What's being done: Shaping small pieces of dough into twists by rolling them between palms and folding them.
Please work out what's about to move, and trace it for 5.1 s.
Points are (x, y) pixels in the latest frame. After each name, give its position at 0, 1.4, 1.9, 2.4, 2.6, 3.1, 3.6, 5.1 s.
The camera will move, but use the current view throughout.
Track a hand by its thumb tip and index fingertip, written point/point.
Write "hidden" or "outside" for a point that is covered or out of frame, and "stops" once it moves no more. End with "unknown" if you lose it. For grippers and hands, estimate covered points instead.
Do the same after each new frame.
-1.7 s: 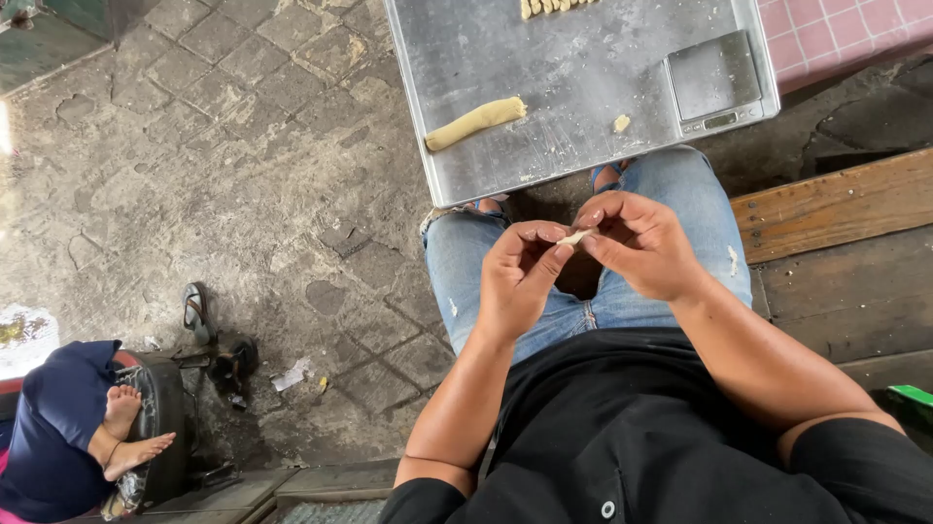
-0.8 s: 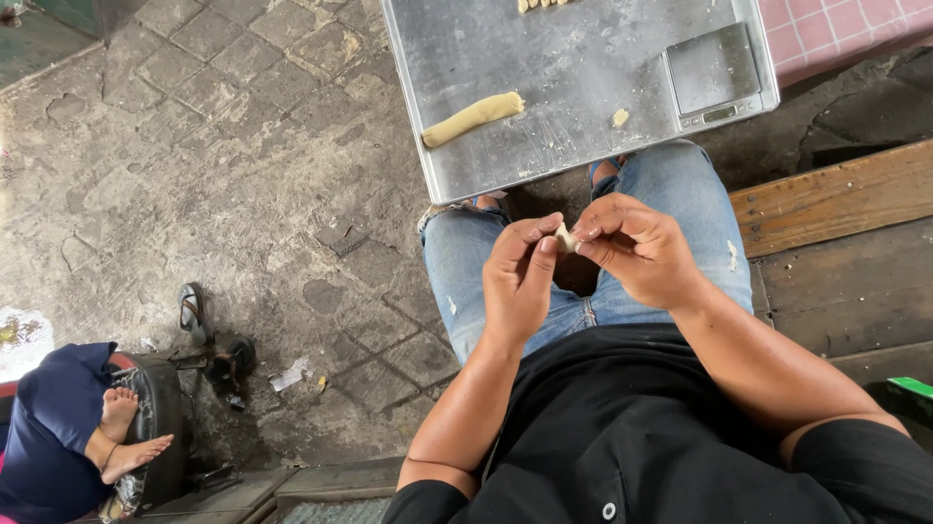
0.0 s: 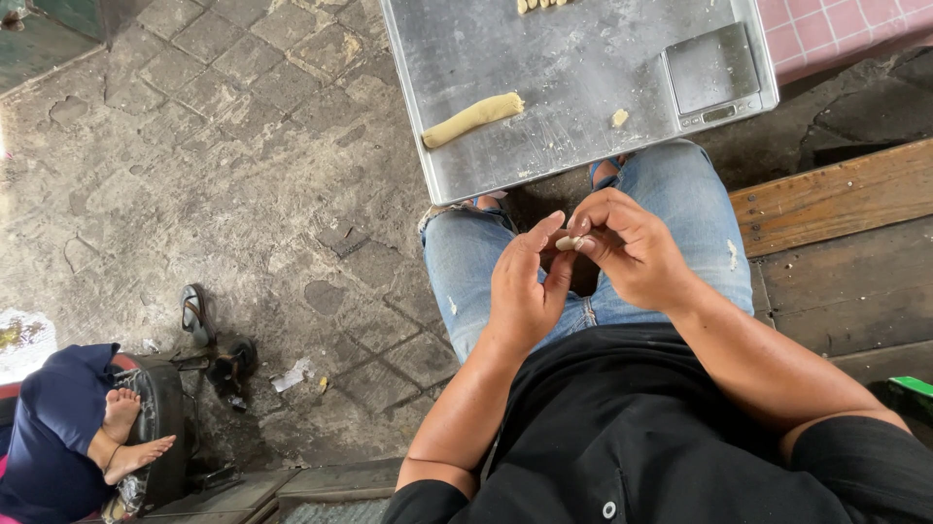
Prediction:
left hand: (573, 249)/(560, 213) (566, 247)/(557, 239) stops

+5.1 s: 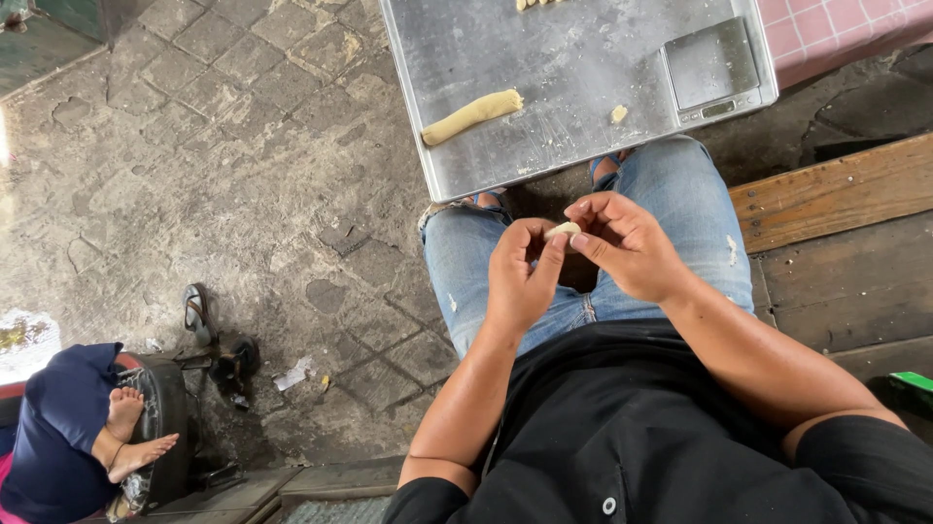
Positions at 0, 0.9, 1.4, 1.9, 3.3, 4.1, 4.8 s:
left hand: (558, 234)/(556, 236) (560, 238)/(533, 195) (561, 237)/(548, 205) (567, 235)/(560, 233) (558, 235)/(547, 225) (556, 234)/(546, 224) (556, 237)/(560, 250)

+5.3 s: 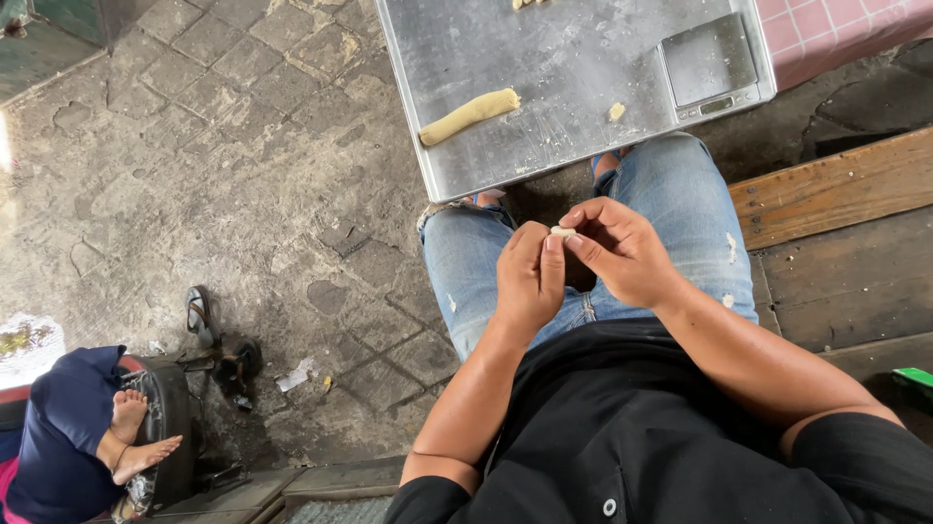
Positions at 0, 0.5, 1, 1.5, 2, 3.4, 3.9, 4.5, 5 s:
left hand: (550, 238)/(555, 256) (544, 242)/(558, 257) (545, 244)/(554, 263) (549, 244)/(554, 262) (548, 240)/(548, 252) (550, 228)/(551, 220) (561, 235)/(557, 226) (553, 232)/(552, 225) (557, 238)/(557, 234)
right hand: (569, 243)/(566, 229) (566, 248)/(561, 218) (567, 249)/(563, 226) (562, 252)/(557, 242) (569, 243)/(566, 235) (566, 234)/(575, 206) (570, 229)/(570, 224) (565, 225)/(564, 229) (572, 232)/(572, 233)

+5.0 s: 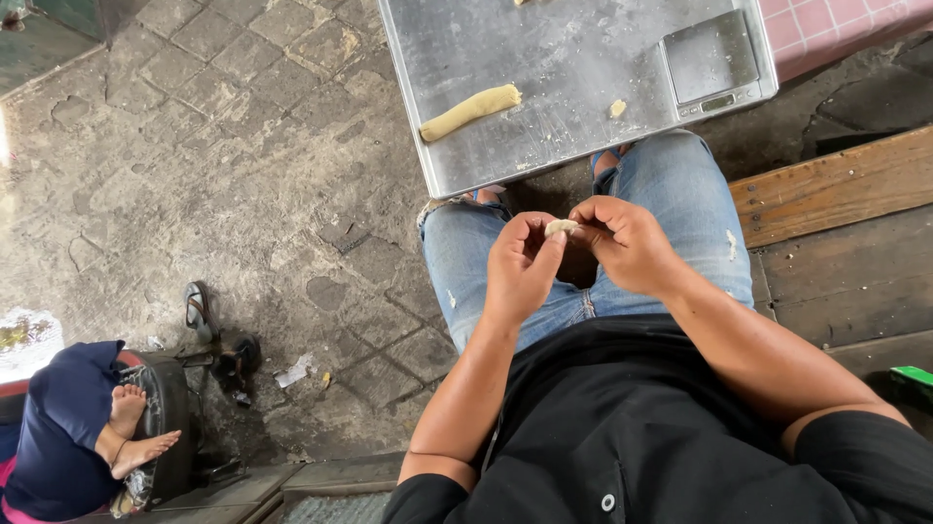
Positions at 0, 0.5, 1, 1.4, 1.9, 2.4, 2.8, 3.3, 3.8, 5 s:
left hand: (557, 236)/(558, 232) (553, 230)/(559, 226) (559, 236)/(554, 214) (555, 241)/(556, 233) (544, 221)/(531, 218) (560, 237)/(552, 227) (551, 238)/(564, 251) (552, 246)/(565, 266) (557, 245)/(565, 268) (541, 247)/(545, 267)
right hand: (572, 230)/(573, 231) (572, 227)/(567, 201) (569, 228)/(567, 222) (578, 236)/(577, 227) (568, 238)/(564, 225) (574, 240)/(577, 229) (579, 241)/(576, 229) (572, 243)/(566, 238) (574, 246)/(571, 239) (567, 246)/(560, 244)

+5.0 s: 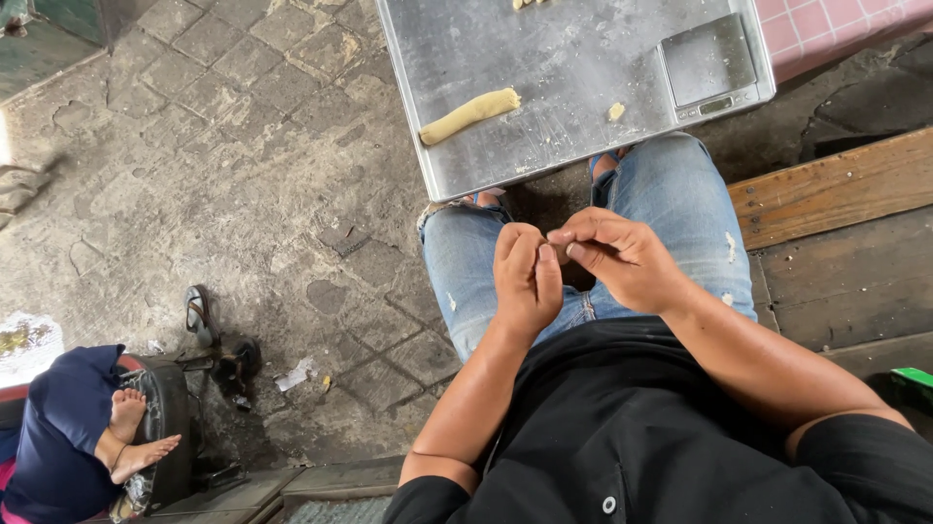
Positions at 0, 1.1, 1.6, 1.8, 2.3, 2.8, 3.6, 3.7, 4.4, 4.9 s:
small pale dough piece: (555, 243) (568, 229) (560, 224) stops
left hand: (541, 248)/(545, 267) (559, 229)/(558, 228) (549, 222)/(553, 216) (552, 228)/(553, 218) (555, 231)/(557, 214) (558, 237)/(552, 219) (563, 230)/(563, 224) (557, 228)/(554, 216) (555, 229)/(565, 220) (548, 233)/(536, 210)
right hand: (567, 247)/(560, 245) (571, 236)/(575, 209) (569, 236)/(574, 216) (574, 232)/(575, 213) (572, 235)/(573, 210) (566, 224)/(567, 222) (570, 223)/(576, 220) (572, 221)/(582, 220) (570, 230)/(563, 227) (569, 223)/(571, 220)

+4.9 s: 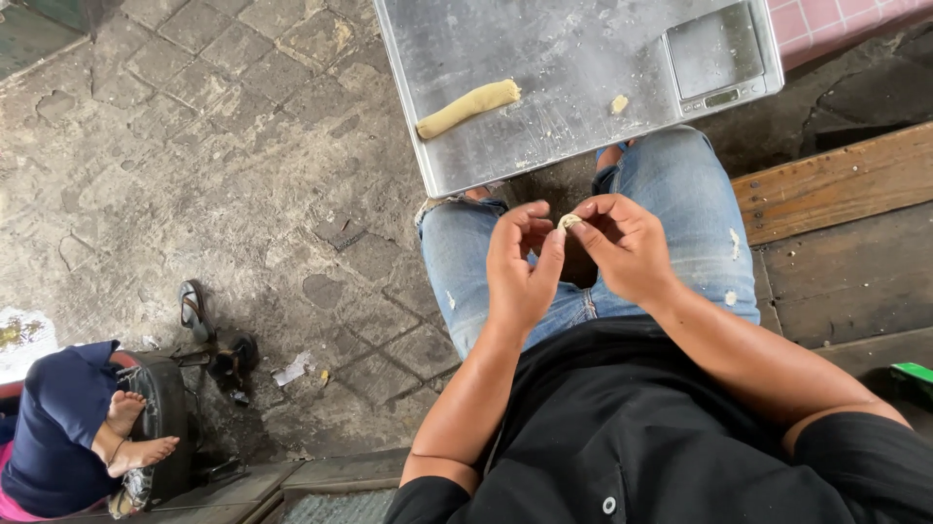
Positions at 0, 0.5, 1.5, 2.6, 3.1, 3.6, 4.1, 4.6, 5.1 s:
small pale dough piece: (569, 221) (558, 220) (559, 229) (563, 231) hidden hidden hidden (569, 244) hidden
left hand: (553, 233)/(541, 210) (564, 228)/(558, 222) (552, 231)/(552, 225) (556, 233)/(553, 230) (518, 203)/(556, 181) (505, 227)/(561, 188) (534, 221)/(568, 190) (490, 186)/(596, 138) (529, 234)/(603, 207)
right hand: (574, 222)/(576, 220) (567, 232)/(564, 225) (564, 240)/(565, 239) (565, 232)/(569, 224) (539, 255)/(543, 250) (499, 321)/(475, 207) (513, 388)/(476, 286) (624, 218)/(582, 61) (494, 348)/(462, 243)

